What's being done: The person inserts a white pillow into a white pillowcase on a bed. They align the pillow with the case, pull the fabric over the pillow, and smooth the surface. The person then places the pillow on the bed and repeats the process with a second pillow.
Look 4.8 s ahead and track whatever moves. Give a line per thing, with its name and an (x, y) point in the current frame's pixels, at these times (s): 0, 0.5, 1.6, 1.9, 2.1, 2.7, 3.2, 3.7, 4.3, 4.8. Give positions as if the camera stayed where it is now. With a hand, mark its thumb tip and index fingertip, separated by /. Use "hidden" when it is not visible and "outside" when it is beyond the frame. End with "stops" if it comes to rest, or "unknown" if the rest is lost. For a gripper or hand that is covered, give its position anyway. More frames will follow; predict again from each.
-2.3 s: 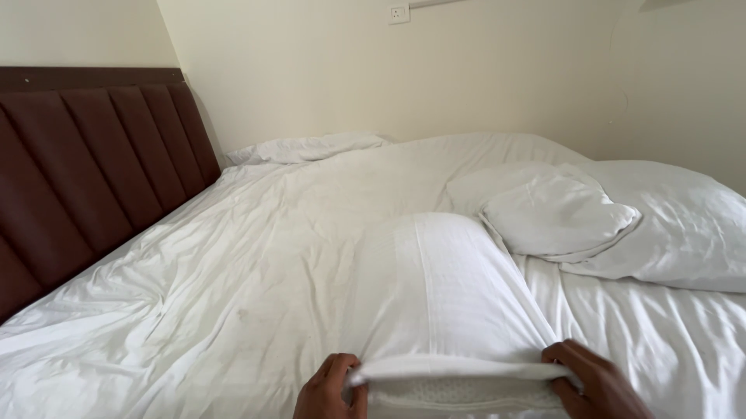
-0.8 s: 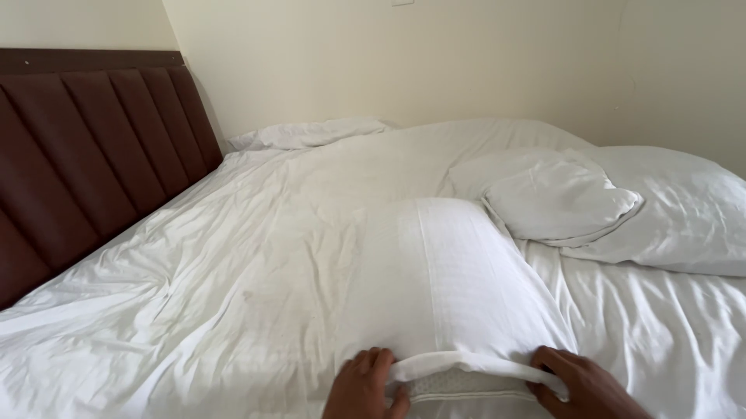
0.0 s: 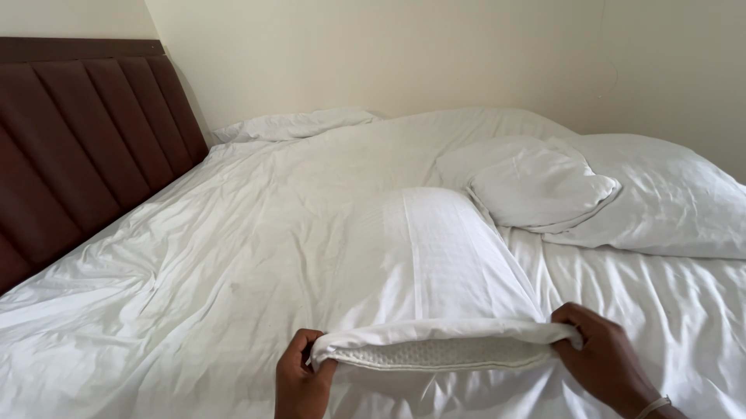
left hand: (336, 359)/(333, 346) (349, 371)/(336, 352) (360, 359)/(350, 329) (366, 363)/(358, 351) (372, 372)/(359, 361) (363, 368)/(354, 355) (359, 388)/(354, 377) (318, 350)/(314, 342) (336, 360)/(341, 350) (346, 361)/(330, 335)
right hand: (550, 341)/(550, 330) (536, 378)/(531, 336) (525, 361)/(520, 313) (526, 358)/(522, 335) (522, 360)/(525, 347) (535, 362)/(531, 343) (541, 377)/(531, 354) (557, 331)/(559, 321) (558, 350)/(560, 351) (545, 368)/(542, 327)

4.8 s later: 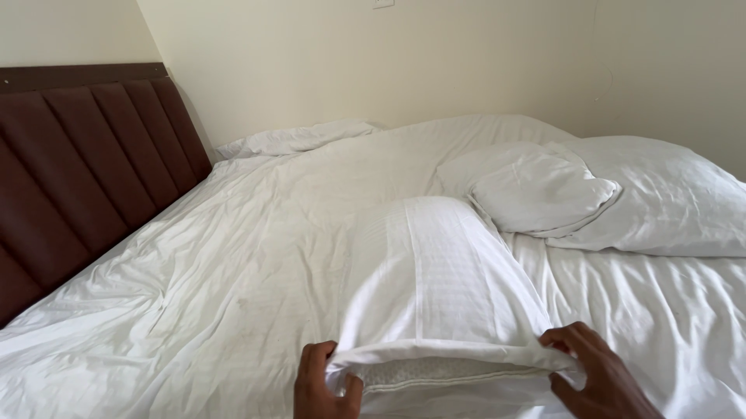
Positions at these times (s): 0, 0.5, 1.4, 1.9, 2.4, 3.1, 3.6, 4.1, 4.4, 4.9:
white pillow in striped pillowcase: (435, 289) (438, 285) (438, 288) (437, 300) (437, 298) (434, 297) (438, 301) (442, 299) (443, 305) (446, 304)
left hand: (349, 376)/(332, 349) (362, 379)/(348, 374) (389, 393)/(383, 375) outside/(365, 399) outside/(342, 413) (335, 402)/(334, 380) outside (340, 403)/outside (383, 400)/(359, 341) outside/(349, 346)
right hand: (548, 376)/(543, 335) (556, 376)/(553, 363) (543, 390)/(530, 371) (582, 403)/(568, 389) (571, 409)/(561, 391) (587, 391)/(569, 373) (575, 410)/(552, 395) (555, 389)/(586, 402) (531, 387)/(560, 318) (541, 397)/(568, 325)

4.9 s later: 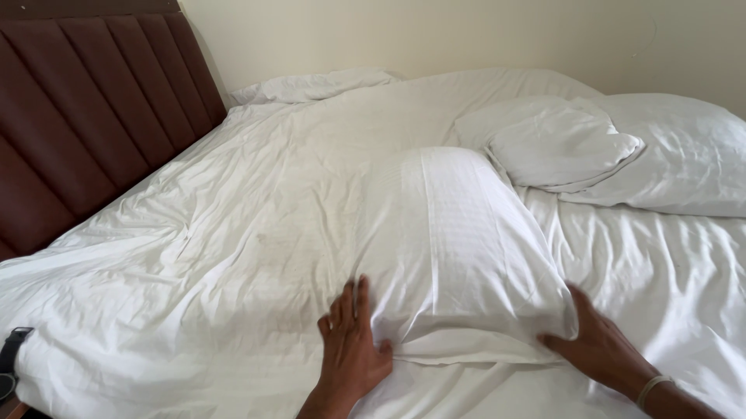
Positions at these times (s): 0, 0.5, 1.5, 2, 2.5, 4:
left hand: (386, 348)/(359, 281) (388, 337)/(391, 272) (420, 278)/(404, 240) (391, 290)/(349, 280) (412, 298)/(400, 255) (378, 291)/(351, 273)
right hand: (536, 339)/(571, 277) (521, 341)/(511, 273) (520, 332)/(494, 271) (511, 282)/(530, 247) (452, 290)/(445, 249) (505, 297)/(526, 259)

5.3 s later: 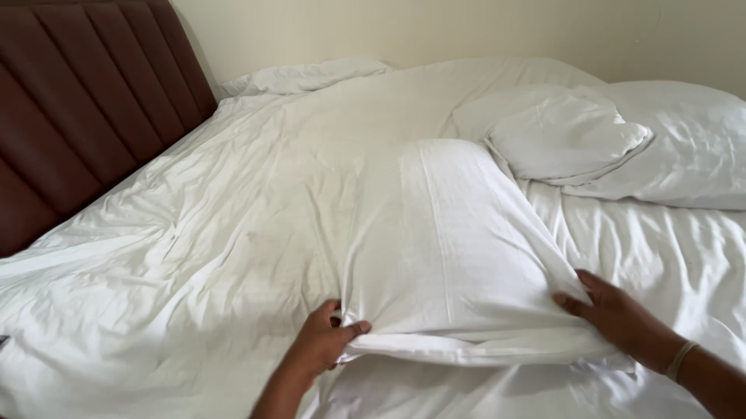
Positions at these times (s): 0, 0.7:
left hand: (367, 329)/(346, 310) (337, 338)/(343, 323)
right hand: (558, 299)/(569, 278) (607, 306)/(599, 297)

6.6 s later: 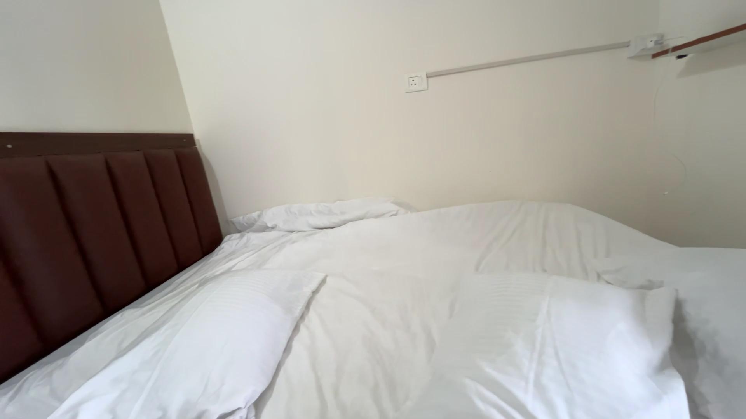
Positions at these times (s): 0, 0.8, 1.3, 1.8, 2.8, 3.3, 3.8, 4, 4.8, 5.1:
white pillow in white pillowcase: (550, 355) hidden hidden outside outside outside outside outside outside outside

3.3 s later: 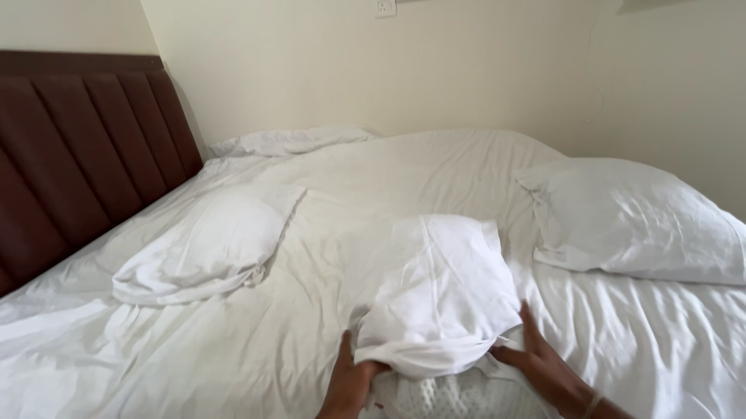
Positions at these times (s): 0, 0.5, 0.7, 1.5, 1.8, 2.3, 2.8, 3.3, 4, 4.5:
white pillow in white pillowcase: (434, 308) (440, 286) (429, 327) (437, 326) (441, 325) (437, 321) (437, 315) (440, 321) (438, 324) (433, 326)
left hand: (389, 360)/(346, 331) (389, 337)/(372, 269) (380, 363)/(365, 305) (363, 397)/(364, 387) (344, 370)/(356, 367) (334, 392)/(342, 387) (323, 375)/(331, 366) (345, 375)/(331, 363) (383, 399)/(397, 376) (384, 379)/(374, 385)
right hand: (498, 344)/(523, 307) (497, 291)/(512, 237) (505, 355)/(527, 313) (531, 372)/(521, 367) (547, 366)/(530, 361) (574, 367)/(570, 371) (590, 354)/(571, 353) (589, 363)/(580, 348) (518, 383)/(503, 361) (516, 376)/(512, 366)

